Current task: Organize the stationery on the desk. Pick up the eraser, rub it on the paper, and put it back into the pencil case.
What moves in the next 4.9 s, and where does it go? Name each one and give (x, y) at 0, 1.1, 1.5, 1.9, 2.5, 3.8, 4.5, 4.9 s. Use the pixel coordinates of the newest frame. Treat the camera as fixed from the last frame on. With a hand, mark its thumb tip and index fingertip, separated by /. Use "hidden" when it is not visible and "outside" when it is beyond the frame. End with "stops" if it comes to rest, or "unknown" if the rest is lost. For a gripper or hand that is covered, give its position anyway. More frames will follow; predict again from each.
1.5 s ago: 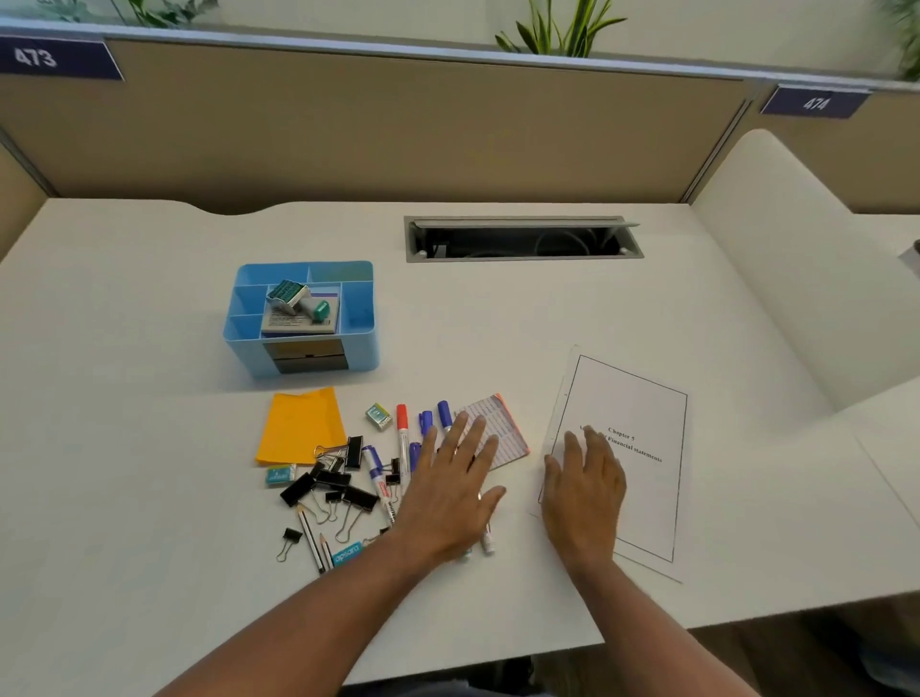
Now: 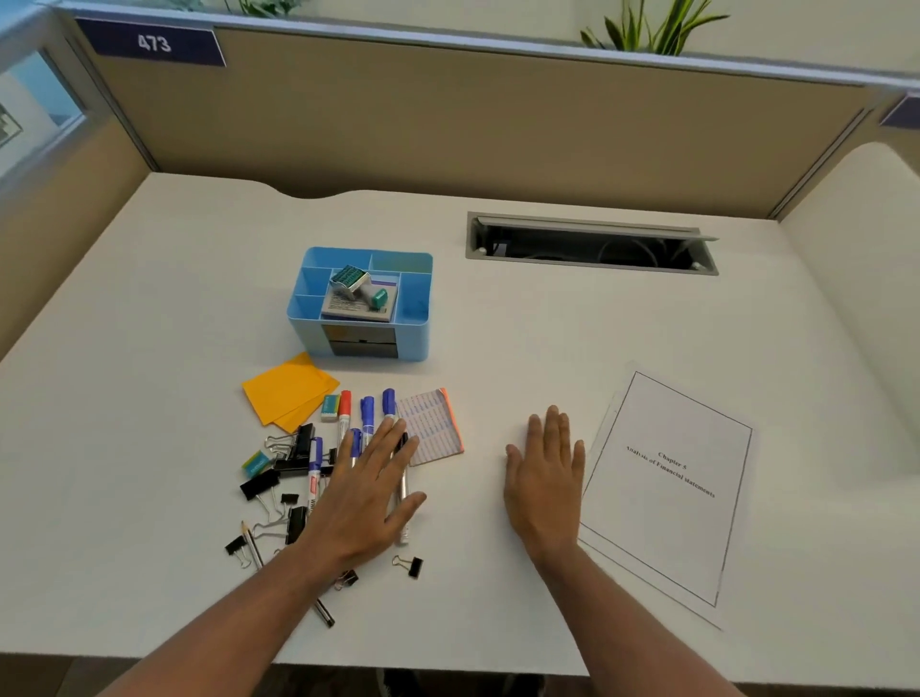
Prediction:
teal rubber stamp: (358, 287) (358, 287) (358, 287) (358, 287) (357, 286) (354, 275) (471, 362) (626, 448)
stamp ink pad box: (358, 302) (358, 302) (358, 302) (358, 302) (347, 303) (345, 284) (360, 297) (360, 297)
blue-capped silver marker: (390, 410) (391, 429) stops
blue-capped white marker: (355, 448) (355, 476) stops
left hand: (421, 489)/(412, 433) (349, 322)/(337, 285) (348, 306)/(325, 240) (346, 313)/(333, 246) (342, 317)/(345, 243) (336, 246)/(347, 257) (339, 305)/(345, 281) (548, 469)/(543, 423)
right hand: (517, 446)/(539, 419) (397, 327)/(411, 299) (367, 303)/(384, 279) (479, 366)/(492, 349) (362, 306)/(381, 276) (341, 276)/(349, 258) (475, 366)/(485, 349) (631, 447)/(640, 425)

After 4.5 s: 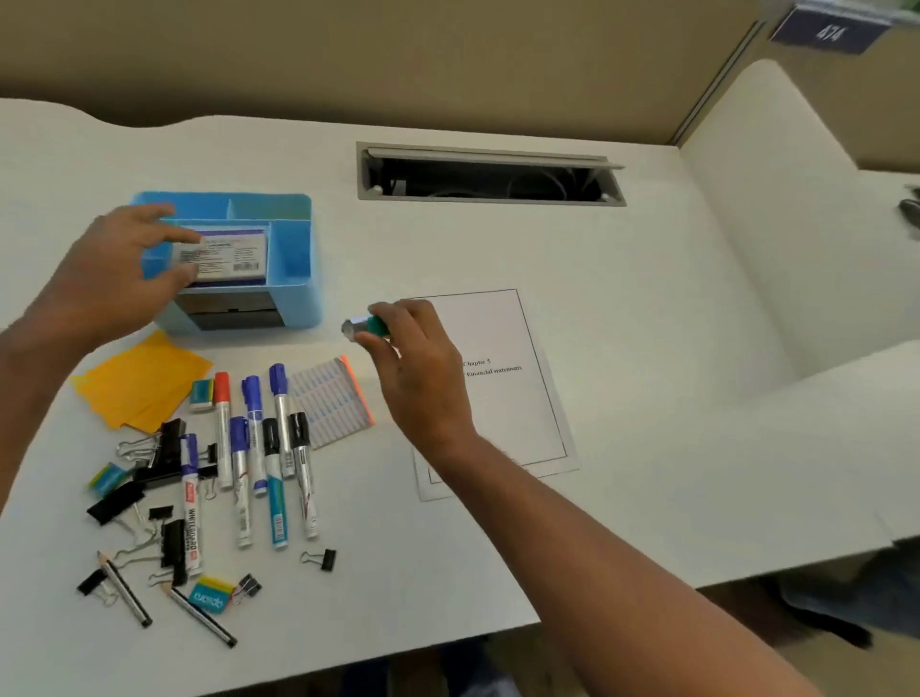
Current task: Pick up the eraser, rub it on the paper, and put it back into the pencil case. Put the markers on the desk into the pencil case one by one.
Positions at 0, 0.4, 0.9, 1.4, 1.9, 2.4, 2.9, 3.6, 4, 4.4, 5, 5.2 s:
teal rubber stamp: (367, 328) (545, 401) (568, 448) (550, 452) (579, 410) (509, 376) (356, 274) (224, 239) stops
blue-capped silver marker: (283, 417) (283, 417) (283, 417) (283, 417) (283, 417) (283, 417) (283, 417) (283, 417) (283, 417) (283, 417) (286, 422) (288, 439)
left hand: (189, 270)/(192, 237) (467, 433)/(459, 383) (477, 453)/(471, 388) (476, 452)/(470, 387) (477, 448)/(471, 386) (404, 378)/(402, 337) (227, 279)/(202, 212) (217, 281)/(169, 187) (217, 278)/(168, 186) (182, 297)/(150, 249) (265, 382)/(249, 366) (257, 365)/(240, 356)
right hand: (368, 333)/(380, 311) (548, 401)/(556, 376) (576, 447)/(582, 419) (561, 449)/(566, 427) (591, 402)/(585, 388) (517, 374)/(517, 355) (370, 294)/(369, 271) (238, 262)/(245, 242) (239, 274)/(246, 246) (289, 297)/(299, 284) (273, 384)/(279, 373) (274, 389)/(278, 376)

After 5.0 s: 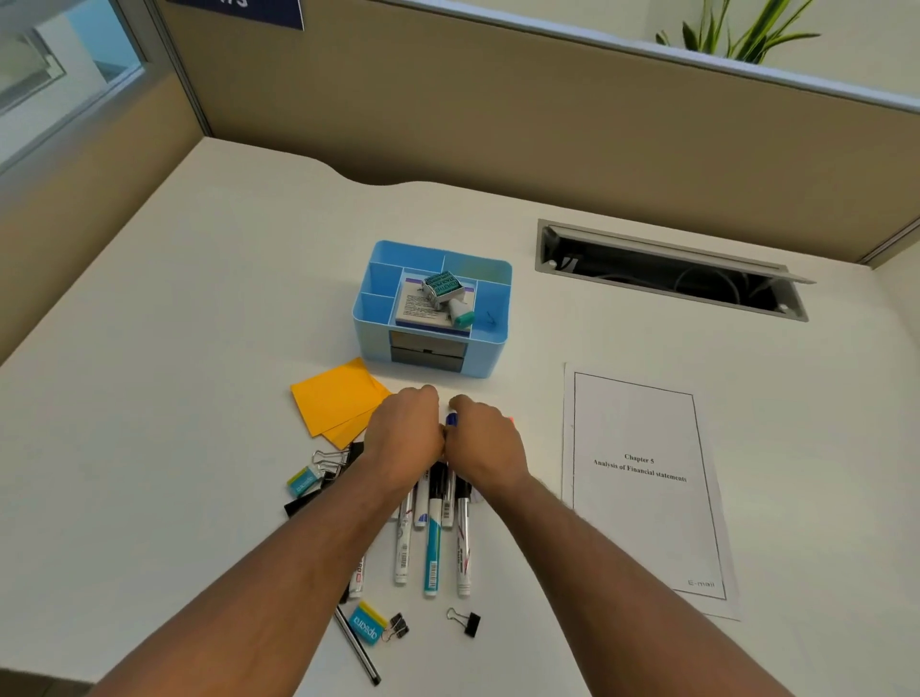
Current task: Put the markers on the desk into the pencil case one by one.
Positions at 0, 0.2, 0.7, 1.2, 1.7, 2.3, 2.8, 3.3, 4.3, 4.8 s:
blue marker with long cap: (421, 500) (426, 477) (501, 285) (486, 303) (497, 301) stops
blue-capped silver marker: (450, 467) (449, 484) (455, 503) (550, 339) (508, 324) (499, 327) stops
blue-capped white marker: (404, 535) (404, 535) (404, 535) (404, 535) (404, 535) (444, 414) (487, 283) (487, 312) (482, 322) (482, 322)
black-capped silver marker: (463, 535) (463, 535) (463, 535) (463, 535) (463, 535) (463, 551) (482, 556) (544, 377) hidden hidden
red-capped marker: (400, 462) (400, 462) (400, 462) (400, 462) (400, 462) (400, 462) (400, 462) (400, 462) (391, 488) (449, 348)
teal marker with black cap: (433, 532) (433, 532) (433, 532) (433, 532) (433, 532) (433, 532) (433, 532) (433, 532) (433, 532) (459, 543)
left hand: (438, 424)/(427, 406) (440, 409)/(427, 397) (503, 276)/(484, 254) (490, 302)/(484, 282) (433, 457)/(430, 438) (434, 436)/(431, 420) (494, 258)/(469, 248) (491, 311)/(487, 291) (414, 411)/(399, 397) (449, 303)/(435, 299)
right hand: (447, 429)/(451, 419) (447, 434)/(451, 422) (442, 427)/(445, 408) (562, 317)/(580, 294) (500, 333)/(508, 317) (457, 479)/(462, 468) (463, 480)/(466, 467) (564, 343)/(571, 327) (448, 443)/(460, 429) (449, 495)/(449, 478)

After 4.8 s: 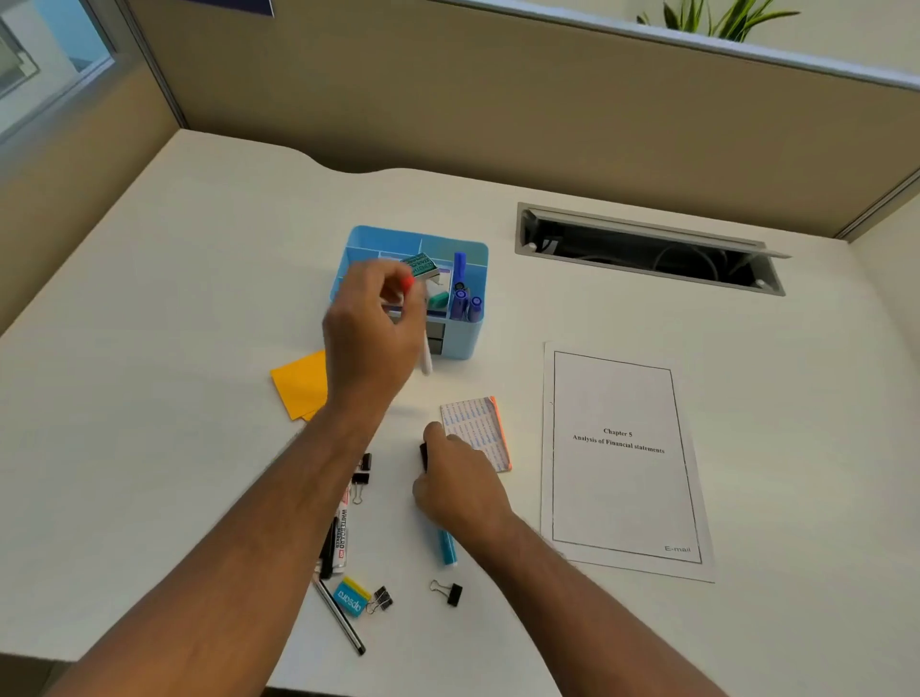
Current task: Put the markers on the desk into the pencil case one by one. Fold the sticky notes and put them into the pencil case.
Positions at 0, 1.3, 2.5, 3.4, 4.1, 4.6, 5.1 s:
red-capped marker: (418, 323) (460, 283) stops
teal marker with black cap: (440, 517) (481, 276) hidden (450, 290) stops
blue whiteboard marker with red lettering: (341, 535) (341, 535) (459, 337) (482, 288) stops
orange sticky notes: (300, 385) (300, 385) (300, 385) (338, 380) (340, 341) (452, 410) (465, 401)
patterned sticky note pad: (477, 431) (477, 431) (477, 431) (477, 431) (456, 436) (483, 418) (465, 392)
left hand: (418, 280)/(405, 277) (364, 409)/(354, 413) (469, 281)/(469, 262) (341, 391)/(306, 349) (342, 349)/(322, 321) (439, 399)/(422, 391) (442, 414)/(452, 385)
right hand: (430, 472)/(430, 456) (475, 276)/(478, 271) (453, 322)/(451, 308) (509, 310)/(517, 291) (473, 423)/(485, 424) (494, 406)/(484, 393) (484, 415)/(477, 388)

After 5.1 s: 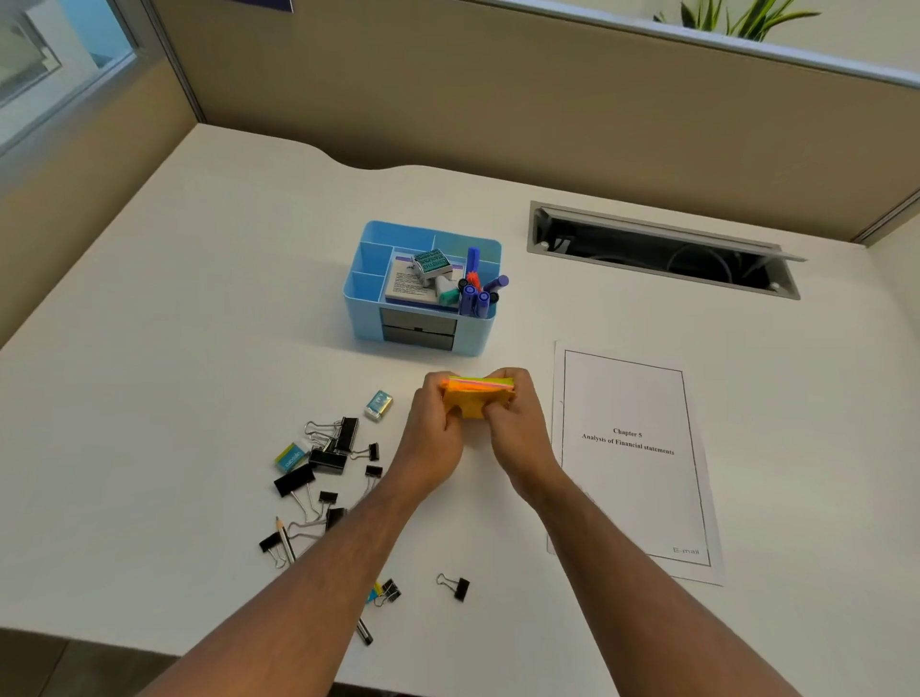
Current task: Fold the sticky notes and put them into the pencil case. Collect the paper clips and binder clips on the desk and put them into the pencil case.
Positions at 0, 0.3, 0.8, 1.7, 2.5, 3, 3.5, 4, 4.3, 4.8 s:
orange sticky notes: (476, 397) (470, 394) (517, 373) (382, 233) stops
small white and teal eraser: (378, 405) (378, 405) (378, 405) (378, 405) (378, 405) (383, 408) (405, 423) (411, 383) (383, 296) (382, 247)
teal and yellow eraser: (374, 592) (374, 592) (374, 592) (374, 592) (374, 592) (374, 592) (372, 588) (369, 424) (351, 256) (372, 257)
left hand: (451, 410)/(462, 381) (451, 402)/(454, 384) (459, 414)/(465, 391) (468, 453)/(463, 404) (360, 428)/(340, 398) (359, 429)/(352, 414) (375, 618)/(386, 566) (385, 436)/(390, 415) (362, 262)/(356, 238) (363, 259)/(373, 246)
right hand: (494, 412)/(487, 384) (487, 389)/(486, 355) (548, 360)/(537, 353) (410, 230)/(404, 222) (400, 412)/(395, 399) (397, 427)/(377, 400) (407, 427)/(401, 412) (406, 392)/(403, 370) (379, 305)/(374, 283) (384, 251)/(375, 236)

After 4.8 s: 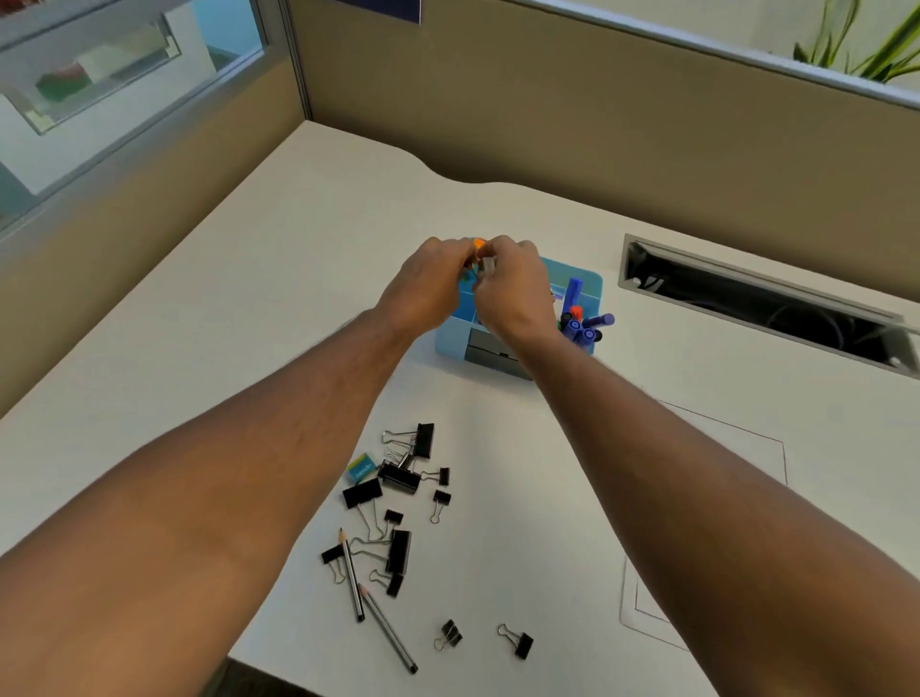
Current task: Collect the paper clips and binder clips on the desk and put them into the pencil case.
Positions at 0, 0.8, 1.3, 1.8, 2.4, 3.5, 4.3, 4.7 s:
small teal and yellow eraser: (361, 469) (361, 469) (387, 405) (465, 271) hidden hidden hidden hidden
short striped pencil: (351, 575) (351, 575) (351, 575) (351, 575) (351, 575) (328, 598) (450, 297) hidden
short striped pencil: (388, 629) (388, 629) (388, 629) (388, 629) (388, 629) (397, 538) (478, 308) hidden
left hand: (461, 275)/(473, 263) (396, 430)/(379, 421) (397, 409)/(389, 395) (471, 273)/(469, 253) (432, 335)/(427, 325) (363, 539)/(334, 539) (446, 273)/(439, 271) (454, 309)/(449, 301)
right hand: (489, 271)/(482, 254) (490, 277)/(481, 265) (478, 312)/(472, 302) (514, 387)/(508, 373) (432, 500)/(429, 499) (408, 541)/(417, 539) (494, 278)/(492, 287) (471, 327)/(468, 312)

